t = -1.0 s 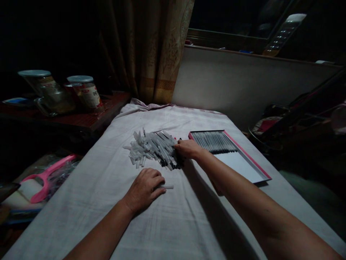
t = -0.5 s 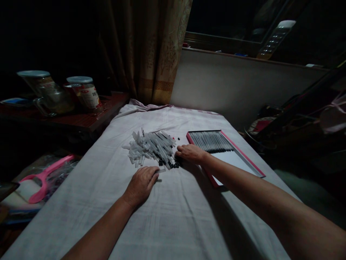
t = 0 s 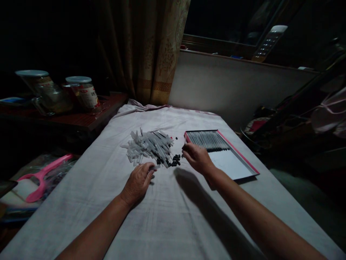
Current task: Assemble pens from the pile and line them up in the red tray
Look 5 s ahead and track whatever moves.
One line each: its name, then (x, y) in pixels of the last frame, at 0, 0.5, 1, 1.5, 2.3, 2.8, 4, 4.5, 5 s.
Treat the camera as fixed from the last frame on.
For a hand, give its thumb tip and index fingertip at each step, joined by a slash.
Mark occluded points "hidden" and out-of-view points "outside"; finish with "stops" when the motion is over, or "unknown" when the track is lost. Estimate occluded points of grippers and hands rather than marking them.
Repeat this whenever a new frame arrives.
translucent pen barrel: (153, 168) (155, 168) (149, 165) (158, 172) (161, 176) (164, 177) stops
thin ink refill: (184, 149) (174, 158) hidden hidden hidden hidden hidden hidden hidden
small black end plug: hidden hidden hidden (174, 165) (173, 175) (169, 176) stops
left hand: (153, 170)/(155, 168) (154, 172)/(156, 169) (148, 168)/(152, 164) (156, 175)/(160, 169) (159, 179)/(162, 173) (160, 180)/(164, 175) stops
right hand: (183, 151)/(181, 151) (166, 163)/(166, 164) (183, 157)/(179, 151) (176, 166)/(174, 164) (172, 174)/(173, 174) (171, 179)/(168, 178) (171, 181)/(169, 179) stops

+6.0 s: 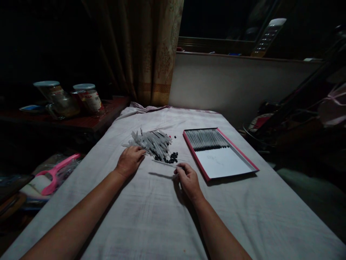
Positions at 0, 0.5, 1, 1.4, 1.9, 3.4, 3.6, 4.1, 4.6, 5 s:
translucent pen barrel: (164, 163) (166, 165) (166, 168) (163, 173) (163, 176) (217, 134) (216, 133) (217, 137) stops
translucent pen barrel: hidden hidden hidden hidden hidden hidden hidden hidden (164, 139) (148, 163)
clear pen cap: hidden (141, 148) (149, 168) (152, 173) (154, 177) hidden hidden hidden hidden hidden
left hand: (144, 156)/(146, 154) (144, 153)/(145, 154) (152, 171)/(151, 167) (155, 175)/(155, 174) (155, 180)/(156, 179) (142, 161)/(144, 159) (142, 161)/(144, 159) (143, 161)/(145, 159) (142, 160)/(145, 158) (142, 164)/(142, 158)
right hand: (177, 167)/(176, 169) (178, 166)/(176, 165) (182, 167)/(179, 167) (174, 174)/(171, 173) (171, 178)/(167, 181) (218, 138)/(218, 138) (215, 135)/(215, 134) (170, 138)/(174, 141) (169, 141)/(169, 143) (160, 164)/(160, 168)

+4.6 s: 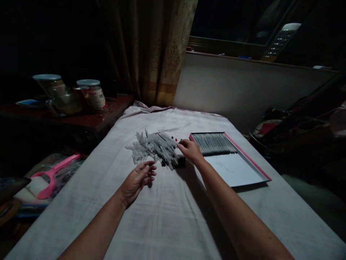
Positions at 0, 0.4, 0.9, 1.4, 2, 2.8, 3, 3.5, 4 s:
translucent pen barrel: (172, 142) (156, 168) (146, 165) (147, 165) (152, 166) (153, 165) (153, 166) (158, 169) (164, 174)
thin ink refill: hidden hidden (174, 148) (179, 151) (177, 161) hidden hidden hidden hidden
small black end plug: hidden hidden hidden hidden hidden hidden (186, 159) (189, 161) (175, 173)
left hand: (151, 165)/(153, 162) (150, 169)/(149, 162) (147, 168)/(148, 166) (145, 169)/(148, 164) (146, 170)/(149, 166) (148, 171)/(150, 166) (148, 171)/(150, 167) (150, 174)/(155, 170) (154, 178)/(159, 173)
right hand: (178, 145)/(176, 146) (170, 171)/(169, 174) (177, 150)/(176, 151) (183, 155)/(181, 153) (189, 156)/(188, 159) (190, 160)/(184, 153) (188, 159)/(186, 158) (187, 163)/(185, 159) (176, 176)/(173, 171)

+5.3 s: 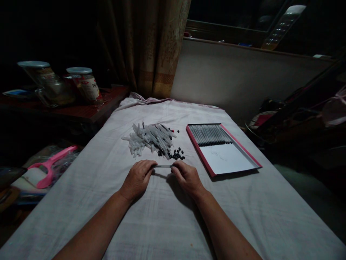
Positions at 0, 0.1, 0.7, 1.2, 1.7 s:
left hand: (152, 168)/(156, 165) (153, 168)/(156, 165) (153, 169)/(157, 166) (153, 170)/(158, 167) (153, 161)/(158, 154)

